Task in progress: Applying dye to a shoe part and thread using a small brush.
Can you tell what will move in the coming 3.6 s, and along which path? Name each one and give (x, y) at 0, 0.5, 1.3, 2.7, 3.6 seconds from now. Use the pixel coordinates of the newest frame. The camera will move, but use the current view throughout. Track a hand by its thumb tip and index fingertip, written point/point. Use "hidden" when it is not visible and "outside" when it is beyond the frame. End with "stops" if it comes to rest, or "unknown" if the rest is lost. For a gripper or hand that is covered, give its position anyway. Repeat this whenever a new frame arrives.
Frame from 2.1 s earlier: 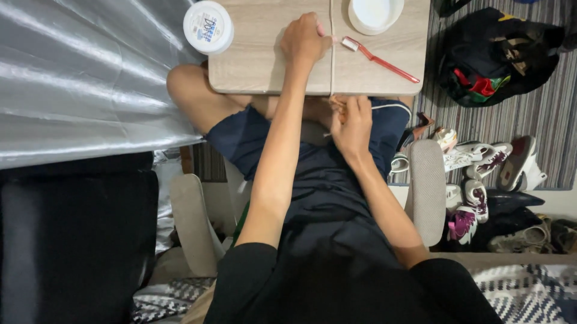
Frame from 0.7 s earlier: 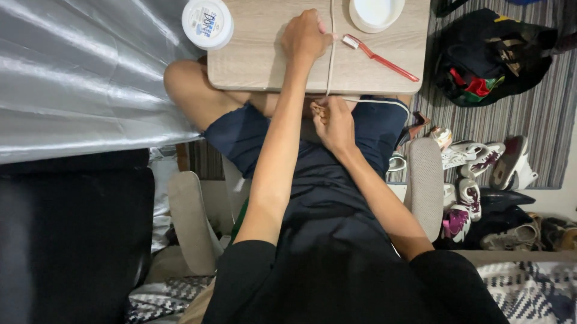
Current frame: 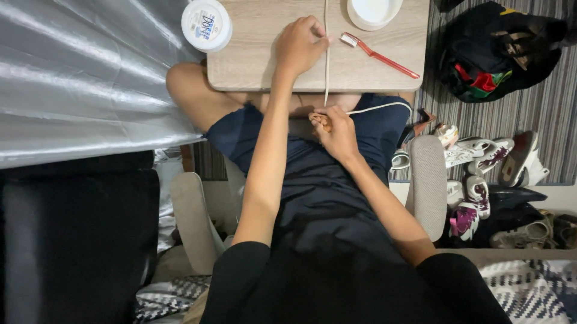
left hand: (331, 39)/(321, 38) (336, 66)/(335, 44) (340, 75)/(334, 40) (328, 35)/(317, 35) (319, 14)/(318, 6)

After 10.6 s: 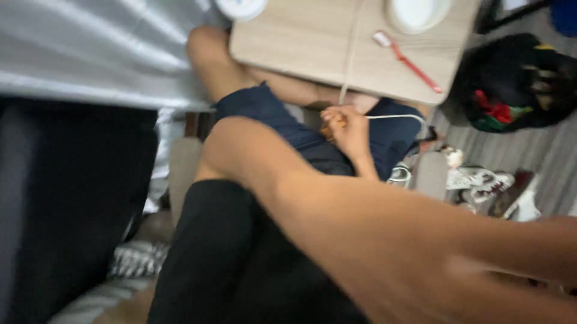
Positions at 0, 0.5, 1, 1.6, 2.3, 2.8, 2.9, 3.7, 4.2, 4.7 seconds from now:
white shoelace: (349, 67) (316, 79) (331, 94) (338, 85) (340, 85) (340, 87) (339, 88) (331, 90) (322, 59) (321, 105)
orange cloth: (330, 128) (312, 128) (321, 136) (326, 129) (330, 129) (329, 129) (329, 128) (340, 129) (336, 92) outside
right hand: (323, 120)/(323, 112) (310, 128)/(308, 121) (315, 133)/(311, 124) (319, 128)/(317, 119) (321, 125)/(319, 117) (321, 124)/(320, 115) (320, 124)/(320, 115) (333, 121)/(339, 119) (369, 69)/(385, 66) outside

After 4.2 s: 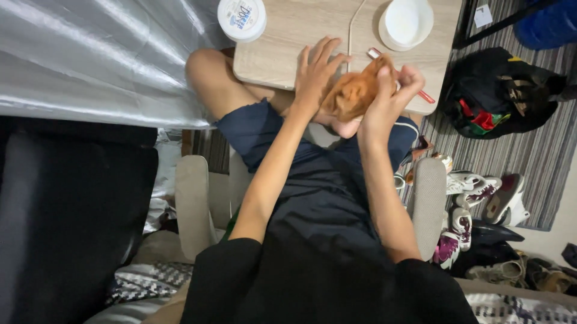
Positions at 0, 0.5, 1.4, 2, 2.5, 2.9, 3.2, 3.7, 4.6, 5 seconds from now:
white shoelace: (350, 59) (346, 103) (373, 81) (383, 64) stops
orange cloth: (356, 92) outside (366, 3) stops
red toothbrush: (397, 76) (397, 76) (403, 85) (457, 73) (422, 106) (433, 116) (438, 122) (434, 121) (506, 93) (506, 90)
open white plastic tub: (406, 24) (406, 24) (406, 24) (425, 31) (400, 80) (420, 108) (433, 115) (431, 113) (425, 56) (430, 58)
left hand: (347, 72)/(345, 59) (348, 72)/(344, 55) (366, 58)/(363, 36) (406, 64)/(406, 2) (351, 79)/(377, 47) (364, 78)/(412, 64) (377, 85)/(414, 80) (376, 84)/(410, 83) (416, 76)/(390, 38) (410, 90)/(397, 50)
right hand: (388, 72)/(402, 70) outside (411, 97)/(418, 97) (455, 89)/(462, 82) (428, 120)/(432, 106) (441, 132)/(447, 121) (444, 140)/(452, 132) (443, 140)/(450, 136) (512, 129)/(512, 118) (511, 124)/(513, 112)

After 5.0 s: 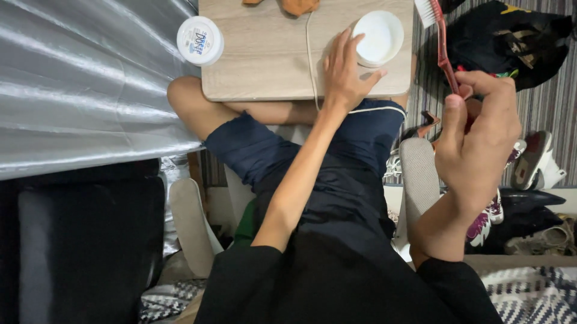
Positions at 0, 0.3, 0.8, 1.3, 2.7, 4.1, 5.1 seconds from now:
red toothbrush: (444, 59) (431, 59) (374, 85) (362, 83) (355, 72) (364, 66) (359, 69)
left hand: (382, 72)/(359, 35) (309, 68)/(310, 59) (321, 89)/(318, 65) (322, 91)/(316, 57) (324, 92)/(315, 50) (312, 63)/(306, 56) (314, 85)/(310, 53)
right hand: (460, 93)/(462, 79) (441, 89)/(438, 68) (395, 104)/(389, 85) (379, 94)/(370, 85) (359, 71)/(367, 73) (367, 63)/(371, 67) (363, 67)/(369, 71)

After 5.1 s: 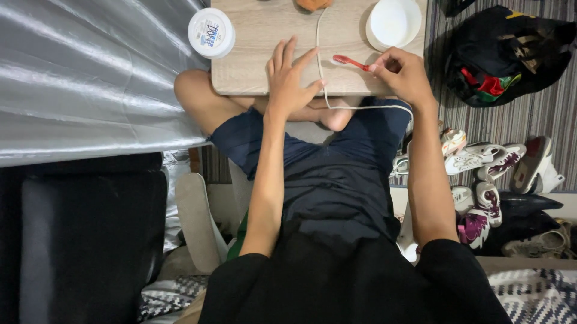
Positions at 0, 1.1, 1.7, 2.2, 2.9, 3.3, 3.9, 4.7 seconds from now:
red toothbrush: (367, 67) (357, 74) (357, 80) (355, 71) (362, 81) (358, 68) (356, 73) (350, 65)
left hand: (322, 82)/(318, 50) (329, 91)/(322, 51) stops
right hand: (371, 66)/(377, 70) (359, 71)/(368, 72) (361, 79)/(369, 81) (360, 71)/(365, 70) (365, 81)/(369, 77) (359, 68)/(366, 64) (361, 72)/(364, 72) (354, 66)/(360, 62)

